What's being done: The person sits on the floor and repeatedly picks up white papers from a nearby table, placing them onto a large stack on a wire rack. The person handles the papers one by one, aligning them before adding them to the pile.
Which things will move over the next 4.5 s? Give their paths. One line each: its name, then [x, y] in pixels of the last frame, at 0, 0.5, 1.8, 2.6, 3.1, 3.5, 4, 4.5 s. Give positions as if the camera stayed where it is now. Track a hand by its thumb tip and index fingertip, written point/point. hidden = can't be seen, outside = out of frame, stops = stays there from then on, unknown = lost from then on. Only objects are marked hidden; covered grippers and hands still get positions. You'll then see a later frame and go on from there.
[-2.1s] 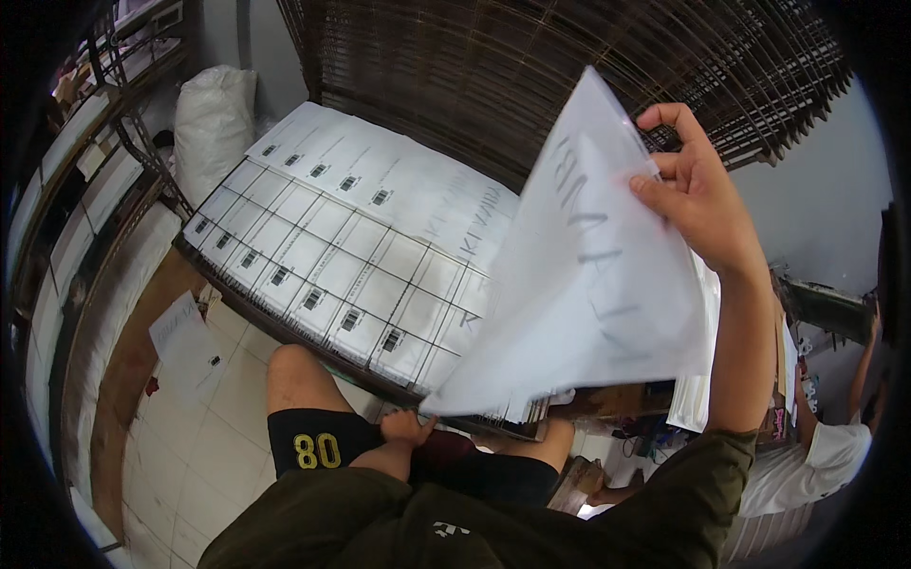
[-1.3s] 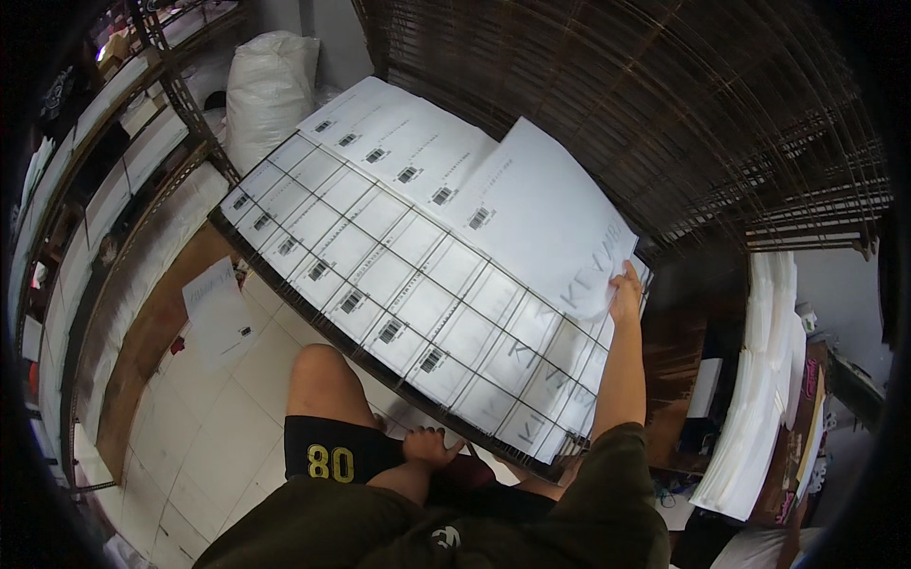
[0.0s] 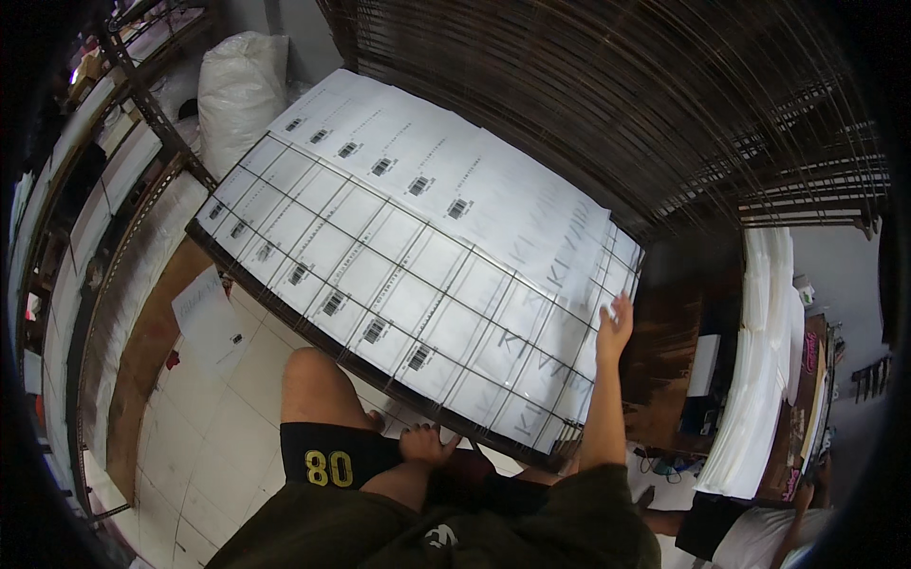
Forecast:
white printed sheet: hidden hidden hidden [819, 432] [794, 420] [790, 350] [654, 392] [570, 236]
right hand: [602, 309]/[621, 294] [586, 423]/[625, 416] [652, 450]/[683, 439] [809, 414]/[784, 436] [805, 401]/[808, 403] [859, 306]/[878, 264] [704, 338]/[673, 280] [642, 301]/[650, 273]

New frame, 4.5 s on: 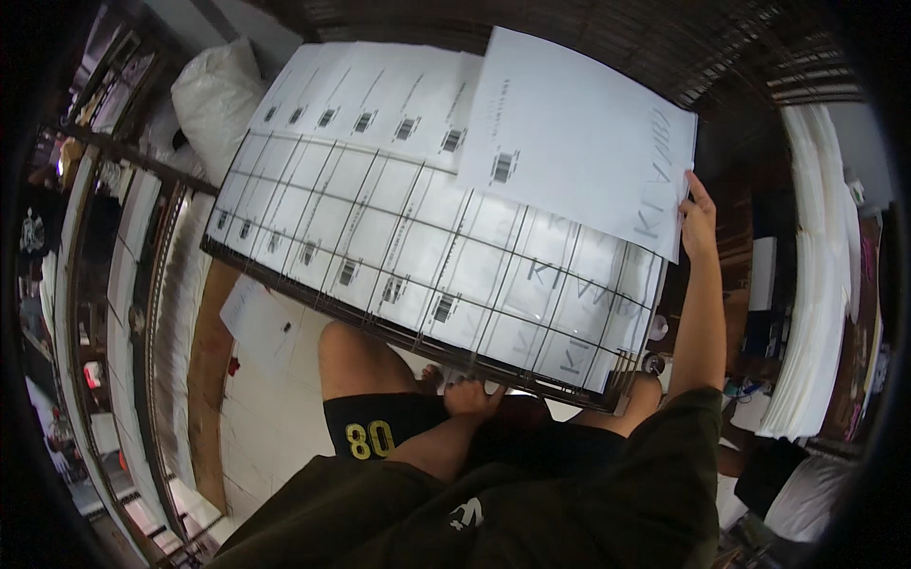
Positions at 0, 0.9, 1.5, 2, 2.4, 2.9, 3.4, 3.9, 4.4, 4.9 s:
white printed sheet: hidden hidden hidden hidden hidden hidden [880, 322] [839, 304] [853, 338] [594, 386]
left hand: [506, 385]/[477, 386] [505, 390]/[474, 398] [503, 385]/[475, 380] [511, 378]/[484, 380] [511, 372]/[485, 375] [510, 372]/[484, 372] [510, 370]/[484, 368] [512, 373]/[485, 371] [516, 370]/[494, 367] [412, 458]/[365, 472]
right hand: [682, 205]/[686, 171] [660, 187]/[666, 165] [670, 249]/[679, 223] [689, 390]/[703, 374] unknown

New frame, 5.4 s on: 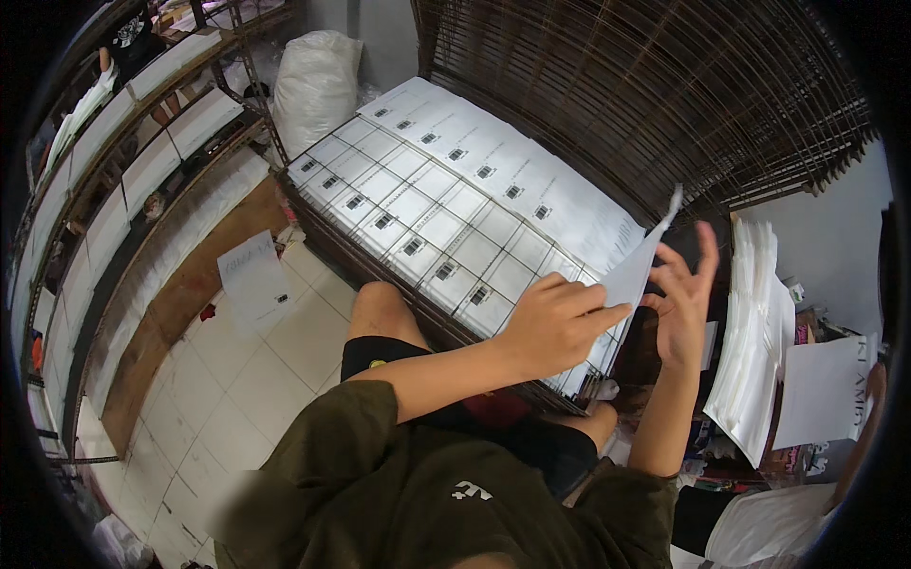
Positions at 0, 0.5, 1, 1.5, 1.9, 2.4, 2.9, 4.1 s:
white printed sheet: [633, 270] [534, 258] [364, 161] [355, 137] [361, 172] stops
left hand: [597, 325]/[623, 308] [502, 399]/[505, 360] [397, 432]/[387, 372] [389, 436]/[390, 379] stops
right hand: [664, 270]/[700, 226] [608, 239]/[556, 203] [394, 77]/[364, 62] [399, 182]/[414, 161] [404, 209]/[418, 189] [405, 215]/[421, 197] [408, 219]/[423, 201] [412, 242]/[429, 216]

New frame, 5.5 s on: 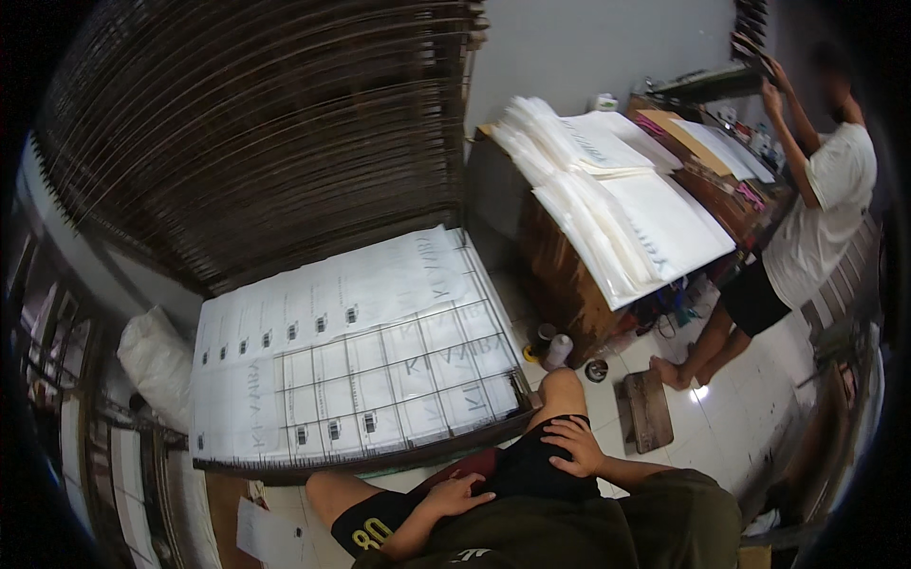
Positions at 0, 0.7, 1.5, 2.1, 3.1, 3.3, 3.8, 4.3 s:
white printed sheet: [719, 149] [719, 149] [653, 201] [442, 204] [200, 412] [228, 424] [252, 422] [248, 422]
left hand: [493, 497]/[482, 481] [452, 505]/[439, 480] [404, 541]/[378, 519] [407, 540]/[385, 518] [398, 544]/[381, 522] stops
right hand: [552, 461]/[545, 440] [619, 279]/[626, 252] [599, 164]/[611, 182] [420, 98]/[407, 77] [267, 332]/[253, 305] [292, 393]/[285, 361] [322, 406]/[311, 378] [316, 405]/[303, 376]

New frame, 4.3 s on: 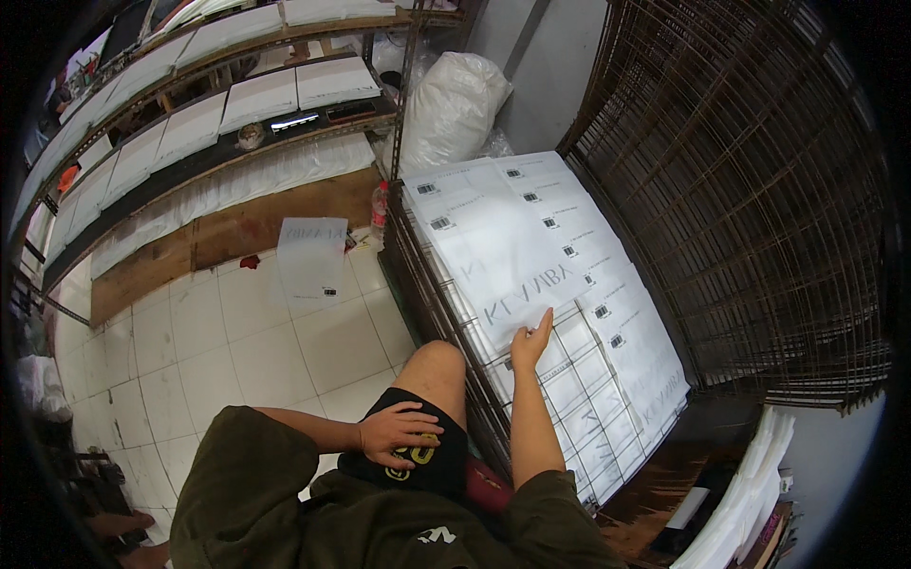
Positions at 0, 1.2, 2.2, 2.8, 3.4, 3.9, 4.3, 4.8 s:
left hand: [412, 465]/[438, 444] [412, 463]/[439, 442] [420, 464]/[443, 440] [439, 469]/[455, 442] [488, 506]/[484, 486] [480, 516]/[466, 501] [486, 511]/[460, 496] [472, 507]/[452, 493]
right hand: [526, 329]/[551, 308] [518, 327]/[544, 314] [588, 459]/[609, 454] [594, 471]/[617, 470] [600, 485]/[625, 490] [599, 489]/[619, 488] [601, 490]/[614, 492] [599, 490]/[610, 494]

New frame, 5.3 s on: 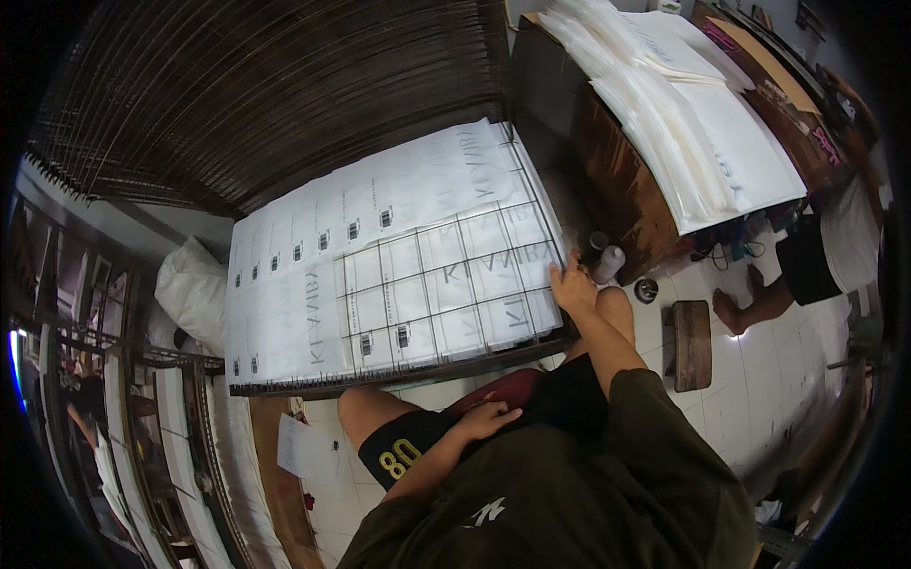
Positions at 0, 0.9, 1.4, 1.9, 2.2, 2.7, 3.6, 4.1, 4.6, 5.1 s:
left hand: [520, 413]/[505, 420] [515, 412]/[498, 421] [513, 411]/[498, 419] [511, 415]/[502, 420] [499, 431]/[504, 420] [513, 421]/[497, 428] [518, 421]/[496, 430] [522, 418]/[496, 431] stops

